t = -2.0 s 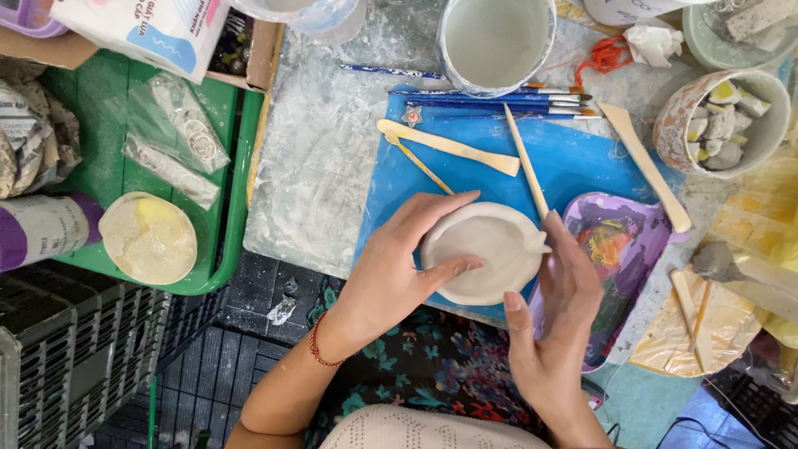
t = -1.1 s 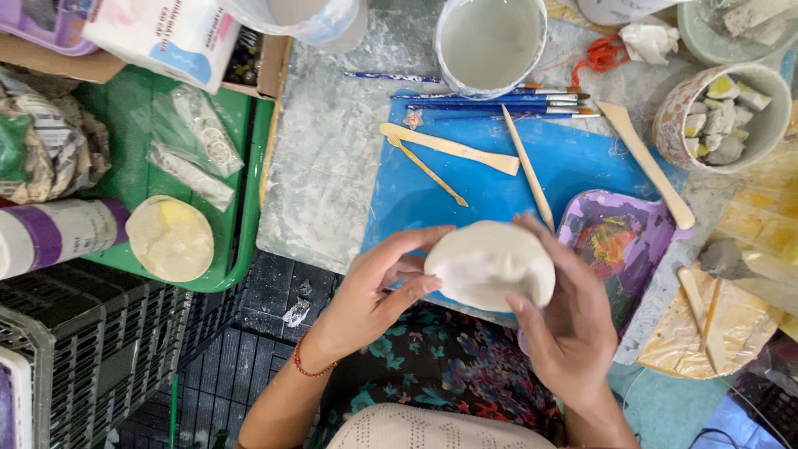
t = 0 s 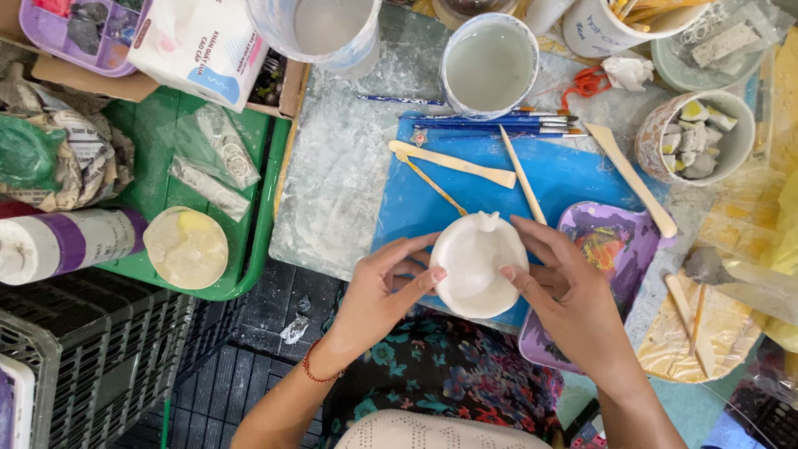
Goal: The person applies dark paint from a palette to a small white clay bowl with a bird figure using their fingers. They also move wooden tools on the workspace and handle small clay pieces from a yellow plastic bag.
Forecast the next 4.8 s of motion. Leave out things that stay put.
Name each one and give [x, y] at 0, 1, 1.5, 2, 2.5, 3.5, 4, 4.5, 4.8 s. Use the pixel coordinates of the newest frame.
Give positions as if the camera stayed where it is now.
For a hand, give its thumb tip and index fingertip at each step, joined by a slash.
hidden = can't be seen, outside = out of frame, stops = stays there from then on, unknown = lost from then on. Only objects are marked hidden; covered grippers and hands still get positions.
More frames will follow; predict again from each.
white clay bowl with bird figure: [479, 266] [505, 243] [561, 241] stops
purple paint palette tray: [598, 272] [598, 272] [598, 272] [608, 286] [601, 280] [593, 278] [592, 277] [582, 277] [579, 277]
left hand: [441, 275]/[443, 241] [454, 254]/[451, 215] [543, 387]/[576, 371] [536, 361]/[532, 342] [533, 363]/[534, 348] [544, 346]/[546, 340] [540, 352]/[567, 337] [546, 355]/[538, 345] [551, 354]/[537, 343]
right hand: [506, 272]/[514, 223] [663, 291]/[651, 283] [631, 325]/[655, 313] [636, 315]/[650, 309] [629, 310]/[644, 303] [631, 309]/[641, 311] stops

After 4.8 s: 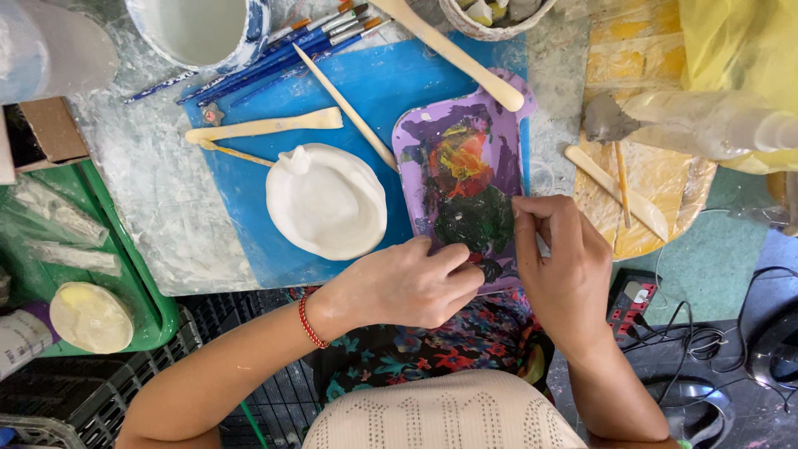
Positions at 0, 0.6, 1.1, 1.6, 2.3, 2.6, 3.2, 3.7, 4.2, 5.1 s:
purple paint palette tray: [463, 193] [466, 181] [466, 181] [466, 181] [466, 181] [466, 181] [466, 181] [466, 181] [466, 181] [476, 202]
yellow plastic bag: [743, 52] [743, 52] [743, 52] [743, 52] outside outside [703, 124] stops
clear plastic spray bottle: [704, 125] [704, 125] [704, 125] [704, 125] [704, 125] [704, 125] [773, 102] outside outside hidden
left hand: [458, 289]/[437, 285] [497, 292]/[511, 284] [500, 273]/[512, 264] [581, 266]/[536, 270] unknown
right hand: [521, 210]/[528, 203] [530, 214]/[546, 198] [507, 277]/[533, 271] [771, 212]/[797, 210] outside outside outside [661, 162]/[689, 126] [655, 164]/[654, 132] [517, 259]/[544, 248]

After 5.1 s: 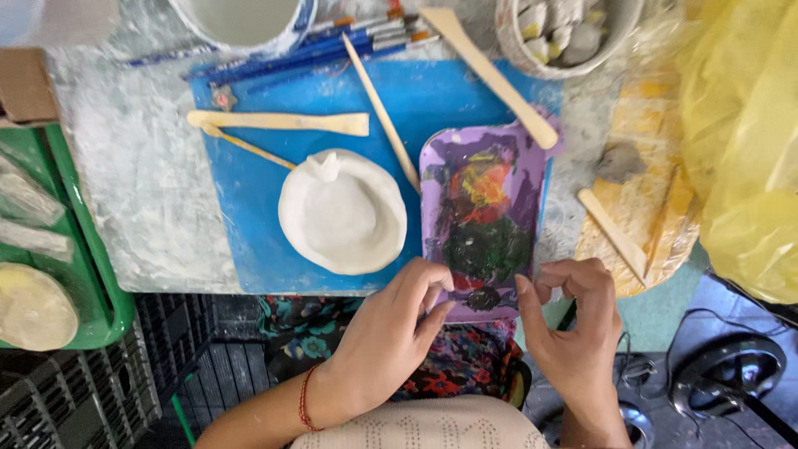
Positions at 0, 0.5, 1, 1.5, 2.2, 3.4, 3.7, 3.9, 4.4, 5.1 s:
purple paint palette tray: [483, 220] [491, 218] [473, 213] [477, 216] [474, 215] [469, 217] [464, 221] [462, 228] [466, 235] [472, 231]
dark flake of dried paint: hidden hidden hidden hidden hidden [499, 289] [529, 301] [668, 315] [775, 153] hidden
left hand: [449, 312]/[446, 286] [450, 325]/[425, 324] [453, 329]/[435, 305] [458, 330]/[435, 301] [451, 329]/[433, 296] [441, 332]/[431, 291] [441, 334]/[425, 297] [441, 332]/[428, 296] [445, 342]/[431, 307] [450, 337]/[436, 305]
right hand: [520, 280]/[551, 268] [536, 262]/[556, 251] [478, 321]/[465, 298] [479, 311]/[501, 283] [475, 315]/[481, 291] [513, 304]/[514, 286] [547, 309]/[539, 302] [697, 334]/[680, 320] outside [611, 282]/[625, 289]

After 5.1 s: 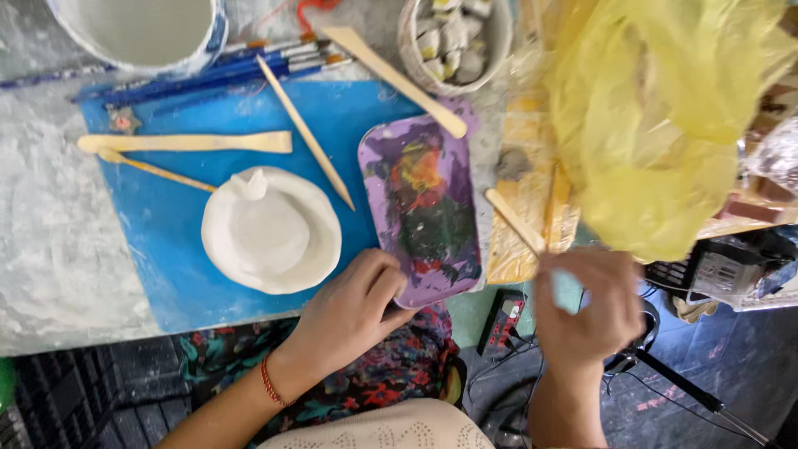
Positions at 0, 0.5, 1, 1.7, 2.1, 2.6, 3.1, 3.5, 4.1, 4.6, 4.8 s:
right hand: [551, 247]/[564, 251] [462, 282]/[468, 265] [462, 281]/[469, 269] [468, 281]/[468, 269] [467, 281]/[466, 270] [466, 278]/[467, 268] [472, 288]/[456, 263] [483, 282]/[454, 271] [490, 271]/[459, 266] stops

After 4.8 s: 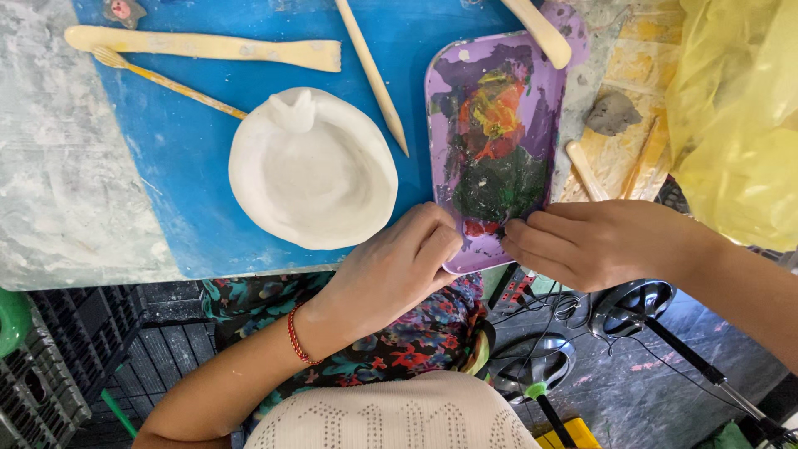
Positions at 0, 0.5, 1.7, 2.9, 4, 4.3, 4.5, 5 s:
right hand: [548, 247]/[514, 235] [554, 248]/[516, 228] outside [480, 243]/[495, 234] [485, 235]/[551, 218] [485, 233]/[560, 206] [484, 234]/[552, 202] [485, 241]/[519, 213]

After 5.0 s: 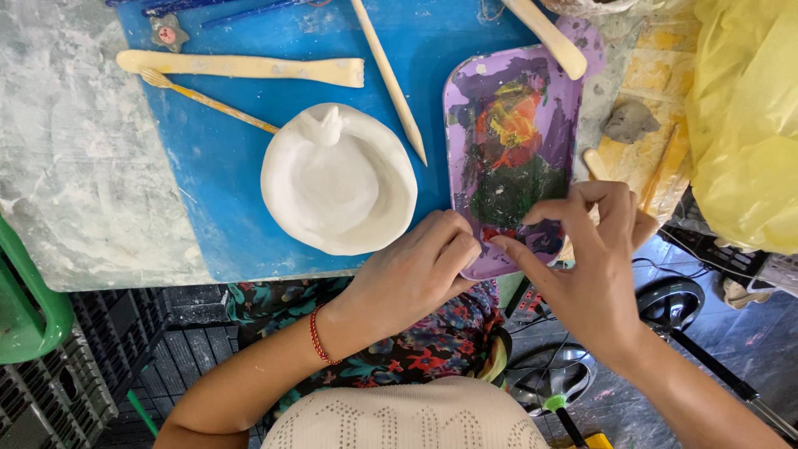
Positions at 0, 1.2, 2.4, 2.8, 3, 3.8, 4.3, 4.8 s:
right hand: [503, 248]/[537, 221] [510, 250]/[546, 245] [511, 246]/[512, 226] [532, 258]/[504, 227] [526, 257]/[501, 229] [503, 250]/[515, 244] [705, 241]/[723, 237] [643, 225]/[670, 233]

